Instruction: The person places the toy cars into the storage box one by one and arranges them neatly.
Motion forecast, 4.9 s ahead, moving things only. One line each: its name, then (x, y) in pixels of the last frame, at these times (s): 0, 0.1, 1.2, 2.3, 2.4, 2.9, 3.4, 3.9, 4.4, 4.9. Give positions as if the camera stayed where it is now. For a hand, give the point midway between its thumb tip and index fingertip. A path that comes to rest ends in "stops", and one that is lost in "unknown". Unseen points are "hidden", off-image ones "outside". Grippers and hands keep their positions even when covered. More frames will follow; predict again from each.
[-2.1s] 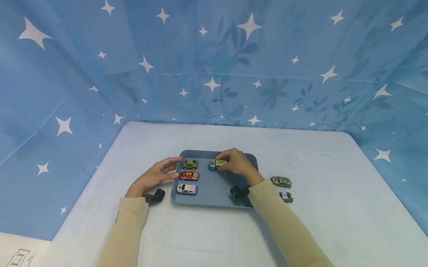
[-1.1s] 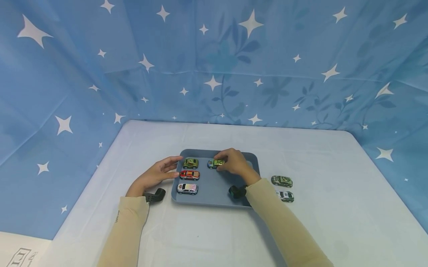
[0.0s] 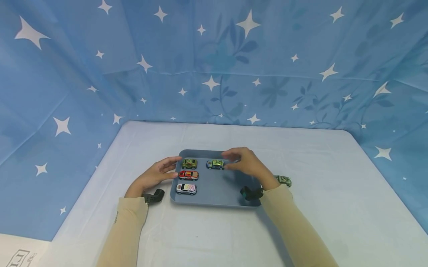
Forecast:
right hand: (227, 162) (228, 162) (242, 164) (258, 165) (260, 166) (269, 168) (277, 170) (282, 172) (282, 176) (282, 180)

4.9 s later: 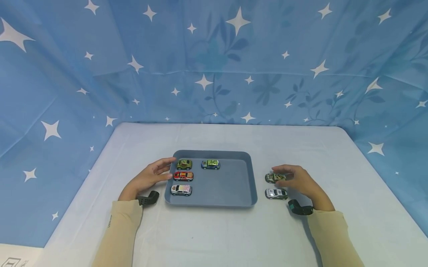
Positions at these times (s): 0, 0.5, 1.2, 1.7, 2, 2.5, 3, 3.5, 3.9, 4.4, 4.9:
dark green camouflage toy car: (275, 178) (275, 178) (275, 176) (273, 176) (271, 175) (266, 174) (261, 173) (254, 173) (248, 174) (241, 174) (233, 175)
right hand: (277, 178) (278, 180) (278, 179) (275, 177) (274, 176) (268, 175) (263, 174) (257, 175) (252, 175) (244, 175) (236, 176)

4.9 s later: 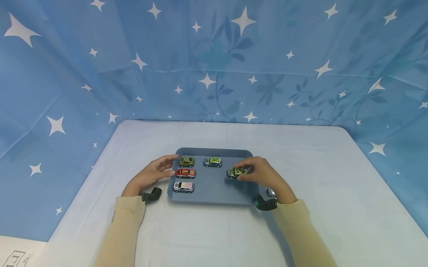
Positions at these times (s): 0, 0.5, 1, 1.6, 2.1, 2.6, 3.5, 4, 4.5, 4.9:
dark green camouflage toy car: (237, 173) (230, 174) (224, 173) (217, 173) (213, 171) (212, 173) stops
right hand: (239, 174) (232, 174) (226, 175) (219, 173) (215, 172) (214, 175) (215, 175) (216, 172) (220, 177) (225, 178)

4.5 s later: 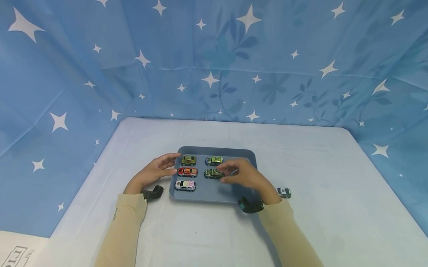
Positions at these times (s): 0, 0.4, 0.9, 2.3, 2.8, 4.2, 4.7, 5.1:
right hand: (223, 176) (227, 177) (237, 176) (266, 174) (271, 176) (280, 188) (280, 194) (281, 195)

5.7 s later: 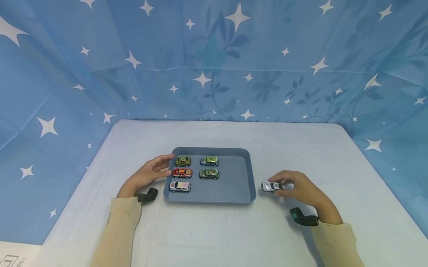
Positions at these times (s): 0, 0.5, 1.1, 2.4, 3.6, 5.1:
silver toy car: (272, 186) (265, 184) (252, 182) (227, 183) (211, 186) (206, 186)
right hand: (275, 189) (268, 187) (255, 185) (229, 185) (214, 188) (210, 186)

